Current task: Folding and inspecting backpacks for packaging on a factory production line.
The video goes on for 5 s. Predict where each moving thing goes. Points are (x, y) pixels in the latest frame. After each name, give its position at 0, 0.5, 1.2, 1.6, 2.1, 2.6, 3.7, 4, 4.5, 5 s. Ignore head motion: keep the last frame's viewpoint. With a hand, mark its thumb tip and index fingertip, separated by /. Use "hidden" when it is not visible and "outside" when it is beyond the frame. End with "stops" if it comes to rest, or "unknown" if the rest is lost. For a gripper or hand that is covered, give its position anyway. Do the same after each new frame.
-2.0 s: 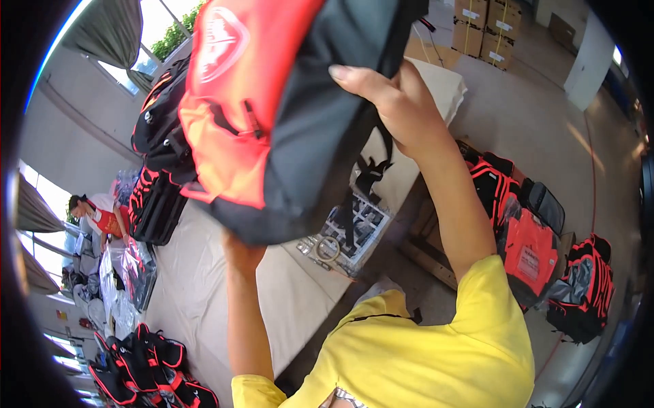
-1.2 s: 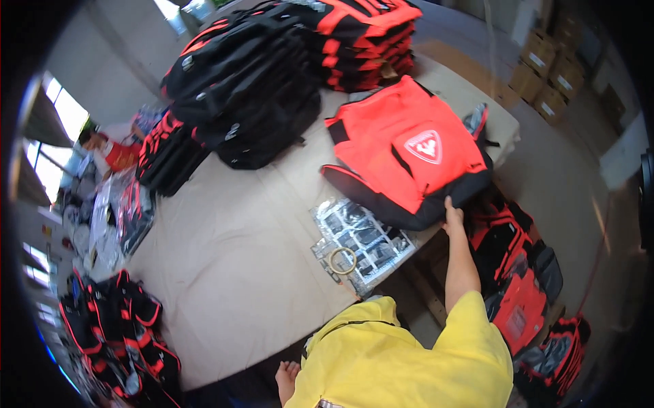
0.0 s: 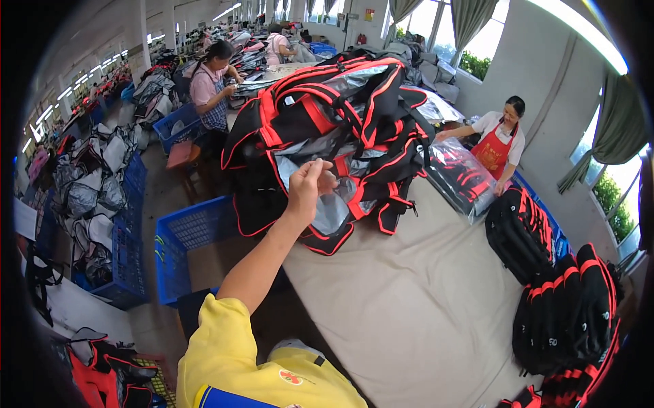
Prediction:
red and black backpack with open silver-lined flaps: (312, 110) (311, 112) (334, 37) (473, 110) (558, 332) (429, 352) (438, 345) (423, 350) (420, 350) (424, 340)
left hand: (320, 161)/(331, 168) (294, 116)/(316, 134) outside unknown
right hand: outside outside (371, 391)/(367, 391) (391, 349)/(420, 340) outside outside (443, 382)/(449, 366) (407, 391)/(425, 387) (410, 392)/(428, 386) (412, 398)/(428, 392)

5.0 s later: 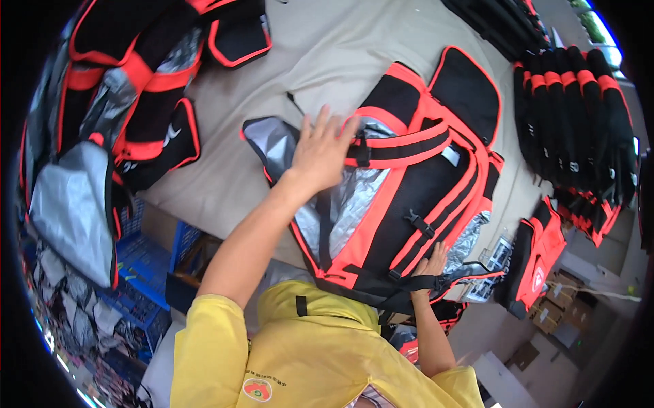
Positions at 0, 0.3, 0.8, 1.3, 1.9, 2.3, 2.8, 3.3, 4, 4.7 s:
red and black backpack with open silver-lined flaps: (409, 194) (422, 193) (427, 186) (416, 187) (415, 182) (415, 184) (412, 183) (406, 179) (413, 175) (420, 184)
left hand: (342, 157)/(357, 120) (412, 246)/(409, 194) (415, 178)/(399, 173) (376, 147)/(383, 149) (381, 178)/(367, 162) (325, 266)/(324, 236) (292, 258)/(294, 255) (296, 240)/(292, 212) (301, 226)/(291, 195) (417, 137)/(415, 109)
right hand: (424, 258)/(440, 243) (425, 291)/(441, 277) (443, 184)/(460, 163) (411, 160)/(429, 145) (415, 161)/(429, 148) (417, 158)/(433, 143) (347, 236)/(372, 246) (333, 224)/(339, 210) (383, 202)/(395, 183) (406, 204)/(434, 193)

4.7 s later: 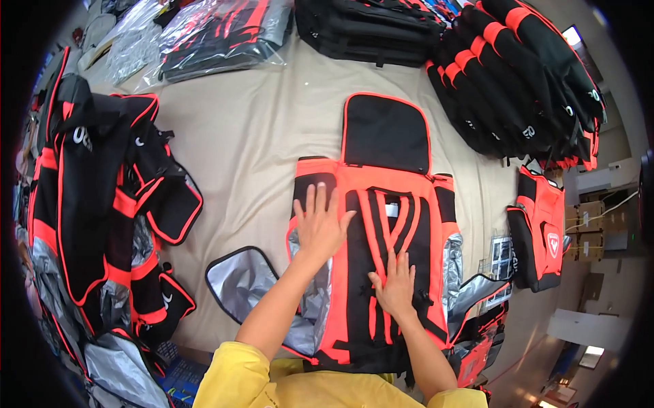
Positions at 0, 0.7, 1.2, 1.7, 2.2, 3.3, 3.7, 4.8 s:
red and black backpack with open silver-lined flaps: (373, 255) (373, 244) (379, 241) (383, 249) (380, 255) (383, 263) (382, 263) (377, 250)
left hand: (348, 220)/(334, 196) (333, 221)/(322, 196) (334, 218)/(323, 194) (320, 218)/(319, 194) (316, 218)/(318, 194) (350, 227)/(334, 214) (379, 324)/(347, 286) (322, 207)/(353, 223)
right hand: (371, 275)/(394, 251) (414, 166)/(416, 167) (412, 129)/(421, 127) (425, 222)/(424, 222) (426, 219)/(426, 220) (410, 302)/(409, 288) (392, 285)/(397, 270) (434, 210)/(411, 211)

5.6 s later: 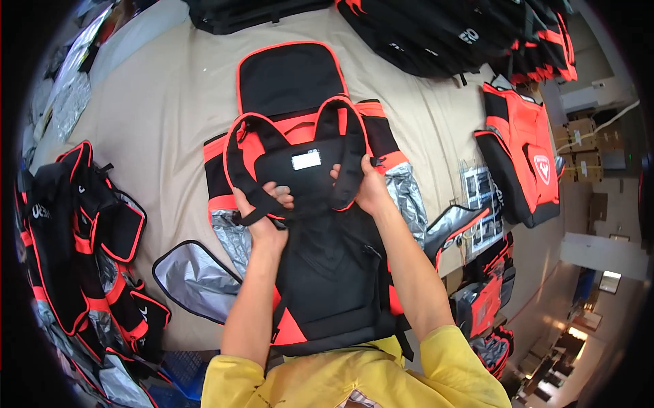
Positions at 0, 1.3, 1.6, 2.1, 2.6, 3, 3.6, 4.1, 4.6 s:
small thread-trimming tool with red cord: hidden (484, 205) (321, 136) (324, 135) (325, 133) (328, 134) (325, 135) (520, 219) hidden
left hand: (233, 188)/(280, 187) (325, 207)/(321, 197) (332, 207)/(324, 198) (333, 209)/(327, 201) (332, 210)/(328, 202) (334, 209)/(329, 202) (332, 208)/(328, 201) (335, 207)/(327, 199) (309, 207)/(311, 197)
right hand: (370, 154)/(342, 161) (482, 215)/(482, 213) (327, 142)/(333, 136) (326, 140)/(331, 133) (328, 137)/(333, 133) (332, 139)/(333, 130) (327, 139)/(332, 133) (518, 213)/(528, 205) (514, 244)/(508, 243)

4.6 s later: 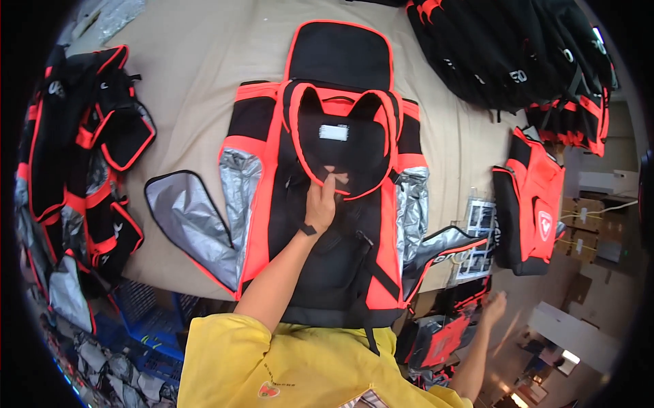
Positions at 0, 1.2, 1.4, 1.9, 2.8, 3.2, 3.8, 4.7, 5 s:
red and black backpack with open silver-lined flaps: (327, 199) (333, 208) (331, 206) (328, 204) (333, 205) (332, 203) (324, 228) (321, 240) (325, 235)
left hand: (329, 177)/(335, 170) (292, 200)/(306, 187) (289, 200)/(306, 186) (288, 206)/(311, 191) (331, 281)/(313, 268) (327, 280)/(317, 269) (359, 161)/(361, 156) (376, 105)/(364, 101) (362, 128)/(347, 127)

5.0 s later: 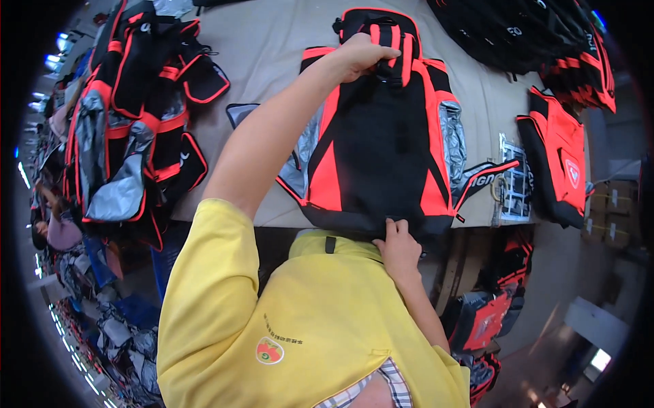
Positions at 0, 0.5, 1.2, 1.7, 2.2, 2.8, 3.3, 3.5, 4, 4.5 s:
red and black backpack with open silver-lined flaps: (380, 138) (376, 140) (404, 138) (410, 141) (417, 141) (404, 138) (422, 152) (414, 157) (423, 158) (431, 153)
left hand: (399, 53)/(388, 55) (369, 124)/(359, 110) (395, 177)/(401, 181) (264, 126)/(279, 124) (280, 147)/(308, 153) (372, 203)/(369, 195) (384, 218)/(397, 185) (420, 248)/(429, 224) (328, 230)/(325, 220) (288, 201)/(281, 194)
right hand: (380, 239)/(390, 220) (432, 222)/(426, 220) (401, 233)/(396, 214) (396, 223)/(392, 222) (428, 216)/(423, 214) (400, 225)/(406, 228) (480, 239)/(474, 241) (470, 221)/(461, 227) (428, 254)/(412, 234) (460, 262)/(449, 259)

